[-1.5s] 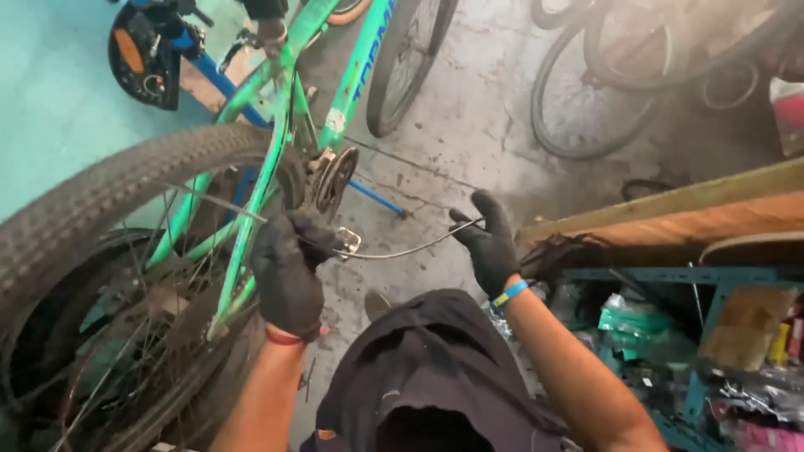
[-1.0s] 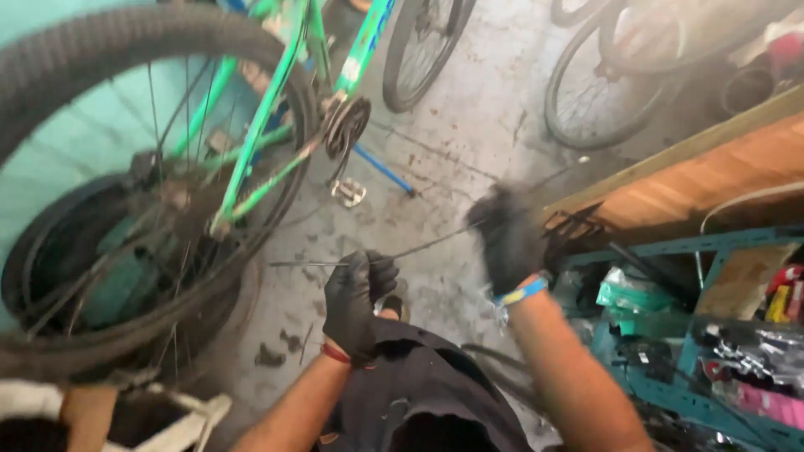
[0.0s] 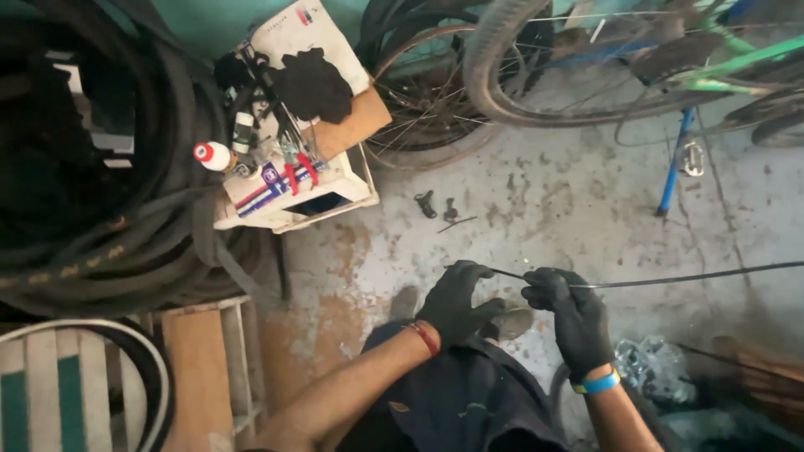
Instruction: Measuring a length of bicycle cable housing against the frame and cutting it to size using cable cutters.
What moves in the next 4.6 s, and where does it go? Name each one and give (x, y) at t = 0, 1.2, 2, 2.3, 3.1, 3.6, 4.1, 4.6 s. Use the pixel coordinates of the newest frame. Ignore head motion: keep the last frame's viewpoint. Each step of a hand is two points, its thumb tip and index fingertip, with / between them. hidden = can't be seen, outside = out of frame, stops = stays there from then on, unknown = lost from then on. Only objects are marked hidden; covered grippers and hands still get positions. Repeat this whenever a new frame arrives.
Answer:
short black cable housing piece: (616, 285) outside outside outside outside outside outside outside
left hand: (503, 304)/(491, 275) outside outside outside outside outside outside outside
right hand: (555, 275)/(535, 274) outside outside outside outside unknown

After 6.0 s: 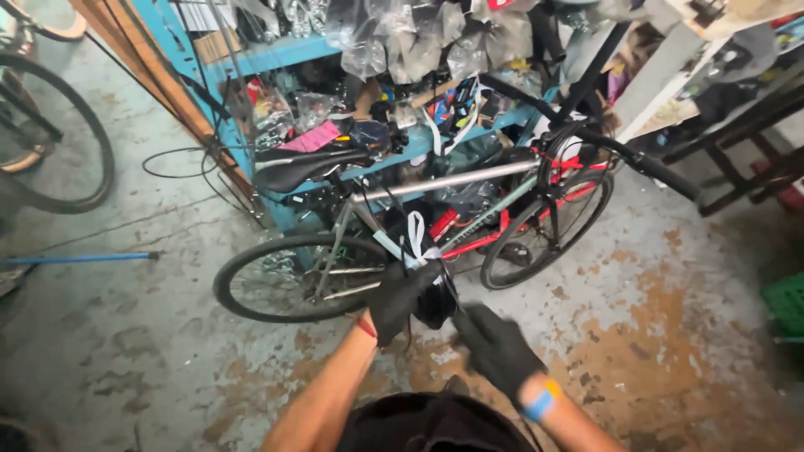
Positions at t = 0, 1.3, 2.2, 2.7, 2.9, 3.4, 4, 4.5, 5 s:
short black cable housing piece: (450, 286) (443, 277) (429, 175) hidden hidden hidden (402, 363) (401, 355) (395, 373)
coil of black cable housing tied with white ribbon: (422, 274) (439, 302) (424, 324) (408, 303) (416, 320) (421, 272) (419, 276) (421, 278) (430, 303)
left hand: (437, 265)/(441, 256) (457, 274)/(442, 277) (438, 284)/(443, 281) (381, 244)/(419, 246) (410, 243)/(445, 249) (428, 261)/(438, 266) (431, 266)/(438, 257) (439, 276)/(445, 255) (444, 305)/(444, 286)
right hand: (455, 315)/(452, 321) (478, 317)/(498, 278) (455, 260)/(449, 259) (467, 368)/(450, 350) (440, 345)/(445, 300) (436, 349)/(431, 361) (435, 376)/(433, 370) (438, 363)/(431, 351) (464, 294)/(464, 291)

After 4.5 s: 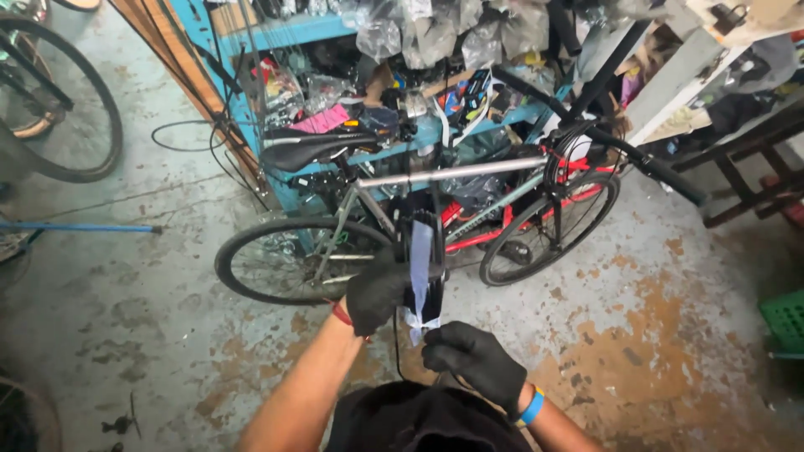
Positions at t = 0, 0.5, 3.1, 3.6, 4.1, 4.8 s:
short black cable housing piece: (397, 339) (390, 357) hidden (335, 229) (279, 340) outside
coil of black cable housing tied with white ribbon: (421, 266) (428, 290) outside outside hidden hidden
left hand: (439, 263)/(446, 244) (442, 293)/(443, 275) (408, 23)/(404, 60) (376, 157)/(399, 179) (295, 270)/(335, 278) outside
right hand: (433, 350)/(427, 339) (463, 283)/(463, 279) unknown

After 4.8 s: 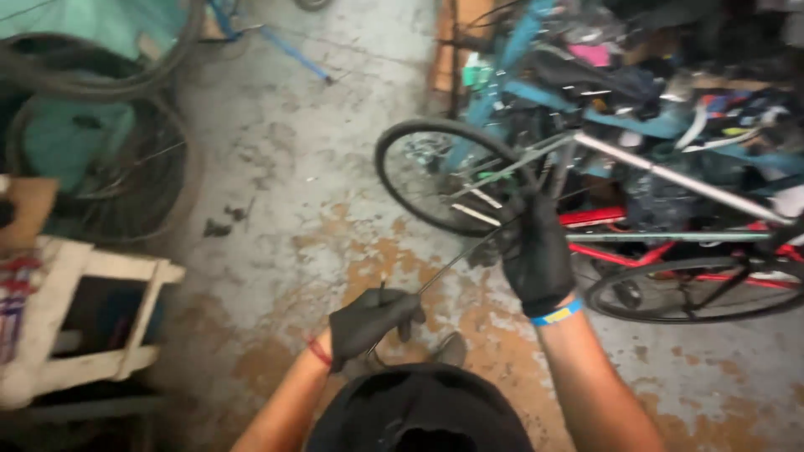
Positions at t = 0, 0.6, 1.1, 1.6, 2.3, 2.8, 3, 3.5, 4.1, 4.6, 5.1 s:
short black cable housing piece: (381, 301) hidden hidden (227, 221) (82, 260) (23, 263) (24, 266) outside (235, 228) (491, 339) (643, 315)
red-handled cable cutters: hidden (7, 277) (7, 277) (7, 277) (7, 277) (7, 277) (7, 277) outside (243, 261) (480, 375) (625, 340)
left hand: (416, 298)/(419, 324) (366, 254)/(377, 226) (323, 257)/(341, 228) (222, 246)/(244, 231) (87, 297)/(98, 297) (59, 281)/(89, 293) (51, 283)/(81, 296) outside/(19, 291) (220, 291)/(223, 294) (427, 341)/(440, 326) (644, 229)/(636, 220)
right hand: (539, 198)/(525, 173) (383, 250)/(376, 258) (378, 229)/(355, 237) (240, 280)/(232, 277) (79, 267)/(93, 290) (8, 269)/(29, 284) (9, 271)/(31, 286) outside/(4, 239) (211, 268)/(210, 258) (462, 367)/(453, 342) (608, 330)/(598, 316)

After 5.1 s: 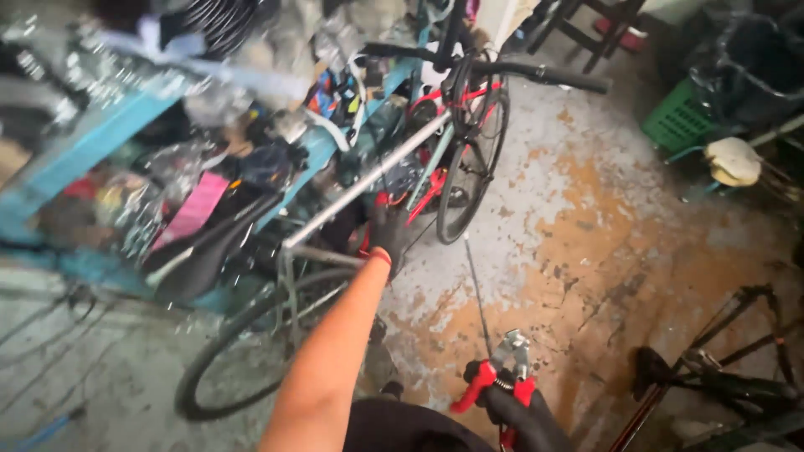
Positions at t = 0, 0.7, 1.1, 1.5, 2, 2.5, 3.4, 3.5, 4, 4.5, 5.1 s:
short black cable housing piece: (485, 333) (493, 256) (506, 318) outside outside outside outside outside outside outside outside
red-handled cable cutters: (504, 379) (516, 277) (527, 325) (513, 448) outside outside outside outside outside outside outside
left hand: (405, 212)/(394, 209) (480, 335)/(469, 325) (462, 394)/(472, 398) outside outside outside outside outside outside outside outside
right hand: (490, 392)/(471, 370) (507, 288)/(487, 291) (520, 336)/(490, 337) (499, 443)/(468, 422) outside outside outside outside outside outside outside

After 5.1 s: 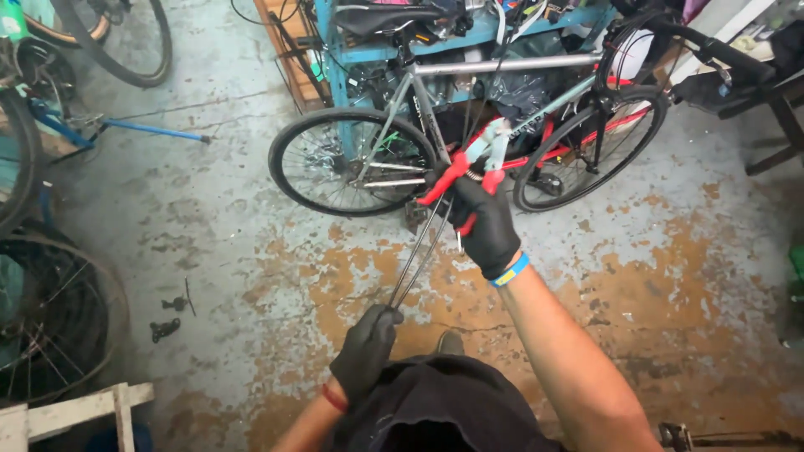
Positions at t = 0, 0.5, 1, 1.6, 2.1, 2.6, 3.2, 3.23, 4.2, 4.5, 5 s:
short black cable housing piece: (412, 257) (391, 262) (398, 258) (405, 251) (403, 244) (413, 240) (414, 242) (413, 241) (420, 235) (422, 240) (427, 240)
red-handled cable cutters: (475, 171) (523, 175) (449, 229) (451, 188) (443, 175) (443, 172) (440, 170) (439, 169) (449, 164) stops
left hand: (385, 317)/(400, 321) (381, 334)/(390, 325) (380, 334)/(388, 329) (411, 353)/(392, 330) (375, 330)/(389, 331) (375, 321)/(390, 335) (380, 340)/(395, 343) (381, 346)/(395, 342) (377, 313)/(395, 326) (381, 320)/(406, 323) (383, 318)/(407, 324)
right hand: (458, 178)/(449, 166) (518, 183)/(493, 161) (439, 186)/(424, 190) (454, 140)/(442, 140) (442, 130)/(435, 132) (462, 116)/(451, 129) (459, 118)/(454, 135) (460, 118)/(454, 133) (471, 107)/(467, 120) (476, 102)/(470, 118) (480, 104)/(476, 118)

